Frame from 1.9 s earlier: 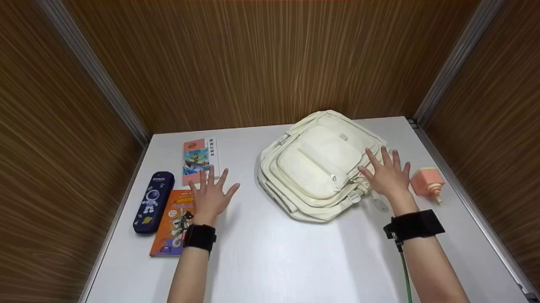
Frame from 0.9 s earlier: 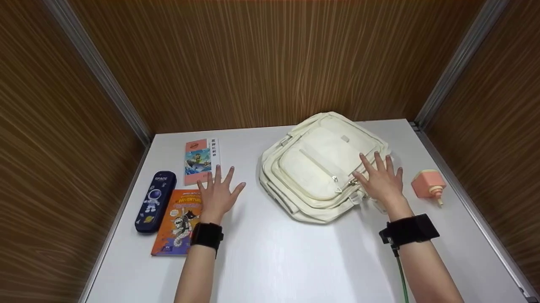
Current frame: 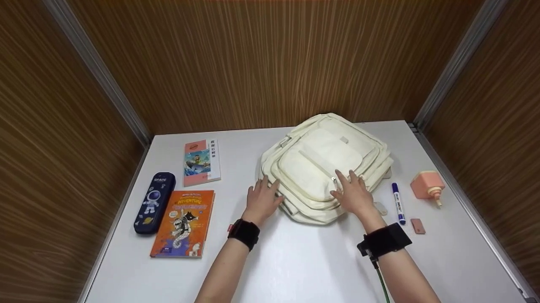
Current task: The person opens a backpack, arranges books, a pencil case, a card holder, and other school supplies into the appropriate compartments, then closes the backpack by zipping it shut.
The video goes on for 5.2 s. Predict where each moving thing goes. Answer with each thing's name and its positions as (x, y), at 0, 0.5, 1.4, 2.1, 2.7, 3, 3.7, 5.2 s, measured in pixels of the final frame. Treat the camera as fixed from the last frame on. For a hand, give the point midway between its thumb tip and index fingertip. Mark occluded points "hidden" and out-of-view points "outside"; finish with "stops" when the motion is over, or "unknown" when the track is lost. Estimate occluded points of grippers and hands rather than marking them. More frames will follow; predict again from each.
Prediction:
cream backpack: (323, 167) (323, 168) (307, 172) (291, 176) stops
left hand: (286, 186) (292, 190) (290, 207) (293, 218) (289, 204) stops
right hand: (339, 178) (334, 186) (328, 191) (322, 190) (321, 189) (321, 189) (348, 172) (350, 179)

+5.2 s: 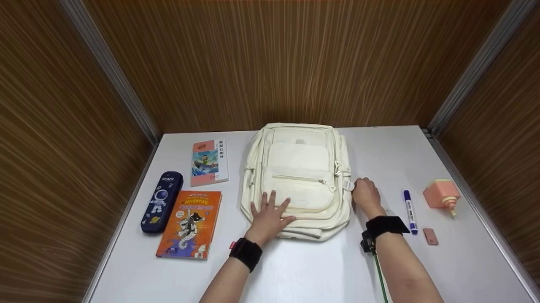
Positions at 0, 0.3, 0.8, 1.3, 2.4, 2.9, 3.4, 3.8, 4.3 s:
right hand: (360, 185) (358, 182) (357, 190) (359, 203) (355, 205) (358, 213) (354, 218) (347, 221) (340, 221)

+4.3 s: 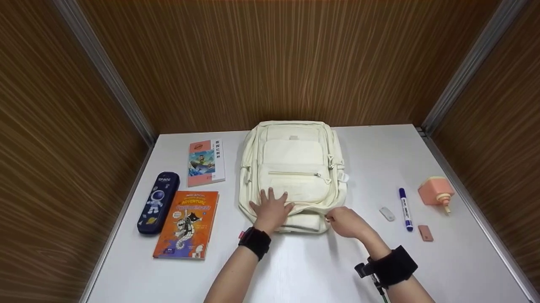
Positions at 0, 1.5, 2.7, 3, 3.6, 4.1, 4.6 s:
left hand: (295, 196) (325, 220) (308, 214) (297, 212) (285, 215) stops
right hand: (336, 219) (327, 222) (330, 206) (330, 205) (325, 207) (302, 204) (306, 201)

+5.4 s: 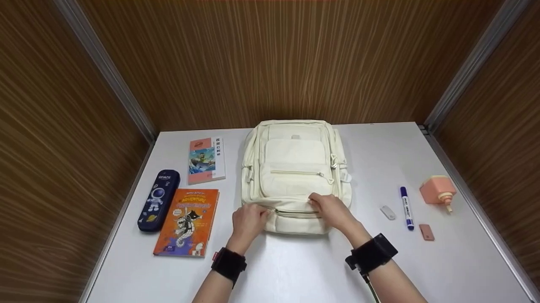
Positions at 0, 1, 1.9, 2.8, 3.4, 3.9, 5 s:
left hand: (274, 210) (273, 214) (264, 208) (243, 202) (240, 192) (238, 184) (240, 174)
right hand: (313, 200) (302, 205) (306, 202) (306, 205) stops

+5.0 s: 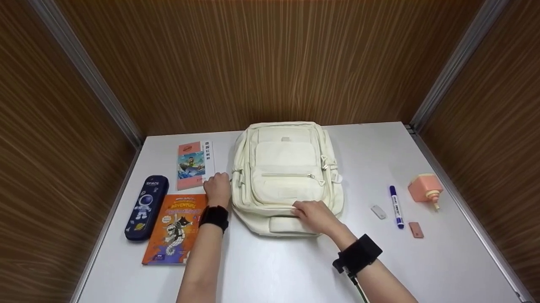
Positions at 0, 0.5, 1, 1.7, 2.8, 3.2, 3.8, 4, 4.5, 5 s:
cream backpack: (287, 178) (287, 178) (287, 179) (287, 185) (282, 188) (282, 188) (284, 192) (286, 191) (285, 191) (284, 187)
left hand: (230, 178) (247, 182) (272, 205) (265, 200) (254, 164) (257, 167) (244, 194) (245, 198) (234, 191) (210, 208)
right hand: (297, 210) (298, 209) (298, 208) (303, 209) (321, 167) (320, 162) (327, 157) stops

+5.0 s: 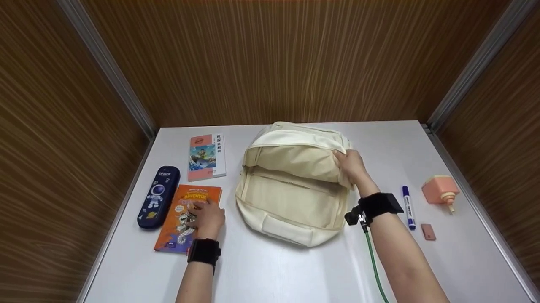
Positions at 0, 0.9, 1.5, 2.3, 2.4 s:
orange adventure book: (189, 219) (205, 214) (204, 213) (204, 196) (201, 194)
left hand: (221, 201) (195, 215) (195, 226) (192, 199) (190, 197)

